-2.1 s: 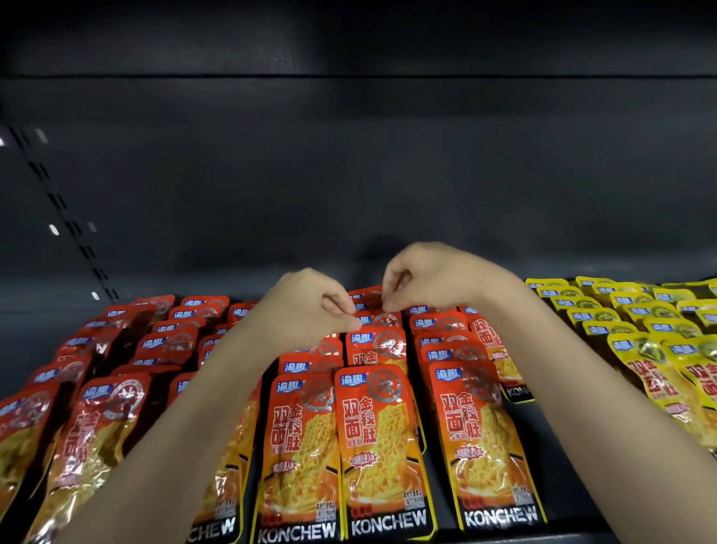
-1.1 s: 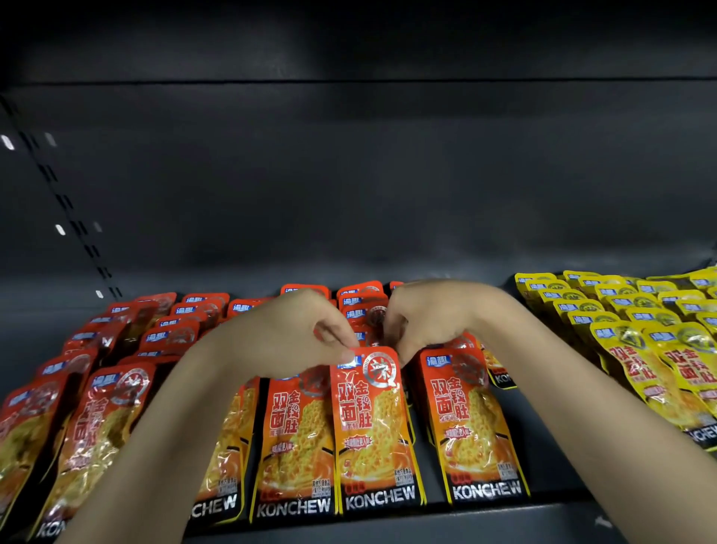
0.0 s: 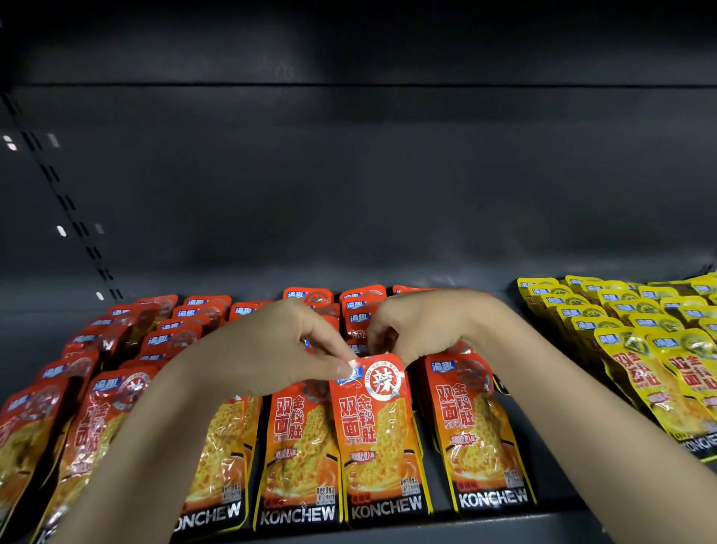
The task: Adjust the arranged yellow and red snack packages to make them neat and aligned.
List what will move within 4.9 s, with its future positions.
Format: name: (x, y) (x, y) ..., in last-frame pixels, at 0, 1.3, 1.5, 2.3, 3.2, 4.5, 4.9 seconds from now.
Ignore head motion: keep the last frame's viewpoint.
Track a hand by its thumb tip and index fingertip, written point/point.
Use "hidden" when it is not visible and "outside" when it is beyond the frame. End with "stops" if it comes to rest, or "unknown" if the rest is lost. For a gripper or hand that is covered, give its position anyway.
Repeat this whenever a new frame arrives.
red Konchew snack packet: (379, 437) (384, 440) (384, 440) (384, 440) (400, 435) (399, 424) (399, 424)
red Konchew snack packet: hidden (363, 333) (364, 332) (379, 329) stops
left hand: (358, 364)/(371, 366) (368, 350)/(364, 357) (360, 338)/(359, 357) (365, 335)/(359, 347) (378, 361)/(371, 362) (352, 307)/(355, 310) (333, 294)/(339, 293)
right hand: (373, 377)/(367, 367) (373, 346)/(372, 340) (373, 342)/(374, 338) (371, 321)/(376, 316) (386, 345)/(393, 341) (372, 327)/(368, 323) (366, 311)/(367, 310)

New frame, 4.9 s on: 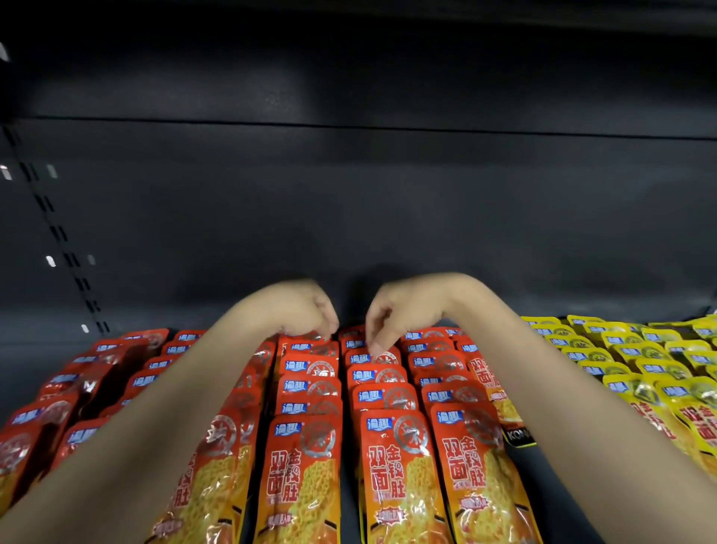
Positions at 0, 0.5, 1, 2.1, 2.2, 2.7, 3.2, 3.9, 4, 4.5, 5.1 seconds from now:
left hand: (333, 333)/(339, 331) (281, 308)/(289, 308) (307, 338)/(309, 337) (299, 338)/(303, 340) (300, 339)/(304, 340) (301, 338)/(305, 339) (281, 324)/(280, 326) (271, 343)/(267, 348) (262, 347)/(264, 351) (210, 324)/(213, 330) (218, 339)/(219, 344)
right hand: (368, 352)/(368, 351) (321, 302)/(332, 302) (323, 322)/(323, 318) (323, 331)/(319, 325) (325, 332)/(320, 325) (321, 332)/(318, 324) (318, 311)/(320, 308) (312, 320)/(306, 329) (303, 329)/(302, 335) (278, 319)/(283, 323) (260, 340)/(260, 334)

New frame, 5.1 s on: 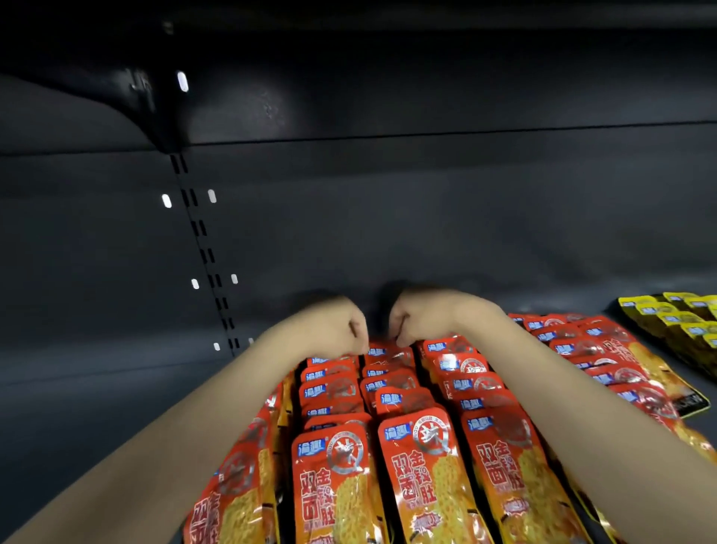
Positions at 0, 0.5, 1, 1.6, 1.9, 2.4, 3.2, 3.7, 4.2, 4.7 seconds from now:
red Konchew snack packet: (388, 369) (393, 362) (391, 355) (392, 356) (393, 355) (397, 357) (397, 357) (397, 357) hidden hidden
left hand: (364, 344)/(364, 349) (385, 363)/(379, 360) (384, 348)/(376, 346) (375, 377)/(369, 376) (380, 383)/(371, 384) (390, 373)/(382, 374) (377, 353)/(376, 356) (377, 345)/(376, 344) (395, 371)/(392, 368) (390, 372)/(390, 371)
right hand: (398, 342)/(389, 337) (398, 347)/(386, 338) (397, 336)/(380, 333) (400, 337)/(391, 334) (404, 355)/(393, 343) (421, 401)/(424, 390) (413, 367)/(413, 365) (411, 354)/(415, 354) (416, 390)/(414, 384) (407, 384)/(405, 388)

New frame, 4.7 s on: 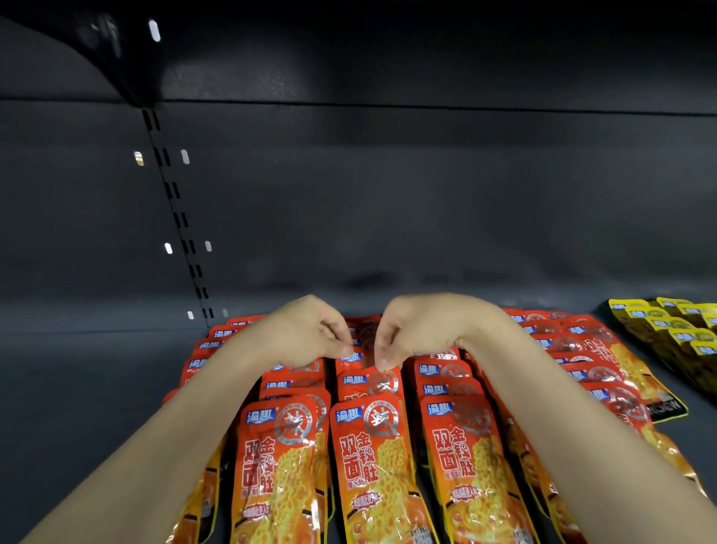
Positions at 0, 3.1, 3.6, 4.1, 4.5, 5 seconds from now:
left hand: (357, 351)/(356, 350) (298, 347)/(291, 359) (300, 339)/(292, 351) (348, 353)/(345, 360) (340, 348)/(325, 362) (281, 312)/(290, 318)

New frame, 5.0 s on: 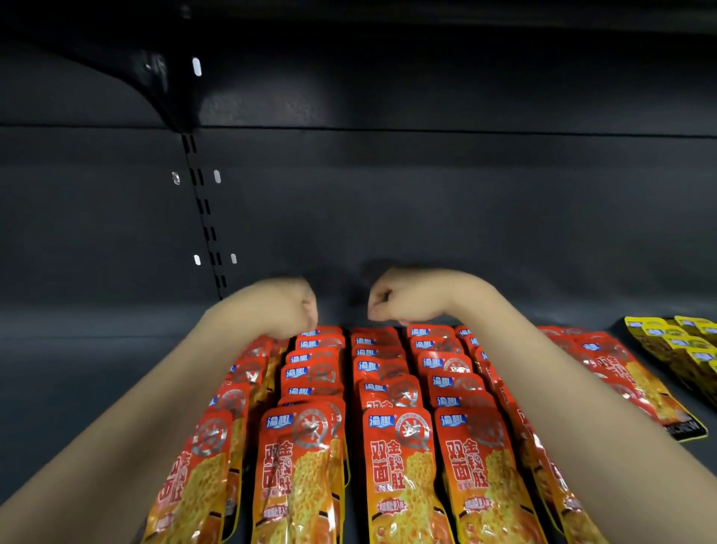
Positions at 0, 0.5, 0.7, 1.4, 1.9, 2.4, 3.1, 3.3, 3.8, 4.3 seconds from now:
red Konchew snack packet: (310, 372) (310, 372) (310, 372) (310, 372) (310, 372) (316, 372) (322, 361) stops
red Konchew snack packet: (313, 357) (313, 357) (313, 357) (308, 348) (282, 342) (282, 342) (282, 342) (282, 342) (282, 342) (294, 337)
left hand: (300, 322)/(309, 328) (274, 323)/(277, 339) (303, 345)/(297, 348) (306, 344)/(301, 350) (293, 338)/(295, 333) (300, 386)/(293, 390) (304, 380)/(290, 381) (302, 381)/(290, 382) (301, 327)/(294, 332) (307, 340)/(302, 345)
right hand: (367, 312)/(370, 322) (337, 318)/(339, 322) (333, 326)/(334, 324) (327, 332)/(334, 325) (328, 322)/(332, 325) (311, 374)/(313, 360) (323, 353)/(322, 351) (320, 355)/(321, 351) (348, 318)/(343, 323) (323, 330)/(320, 326)

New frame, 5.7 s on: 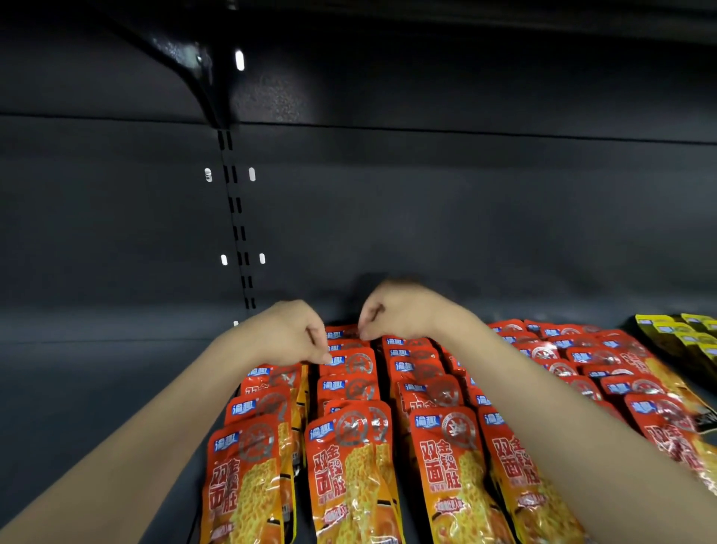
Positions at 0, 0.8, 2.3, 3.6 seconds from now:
left hand: (335, 358)/(331, 358) (326, 360)/(326, 358) (321, 332)/(331, 327) (339, 378)/(329, 380)
right hand: (358, 335)/(357, 335) (355, 336)/(348, 334) (358, 344)/(351, 340) (366, 355)/(365, 352)

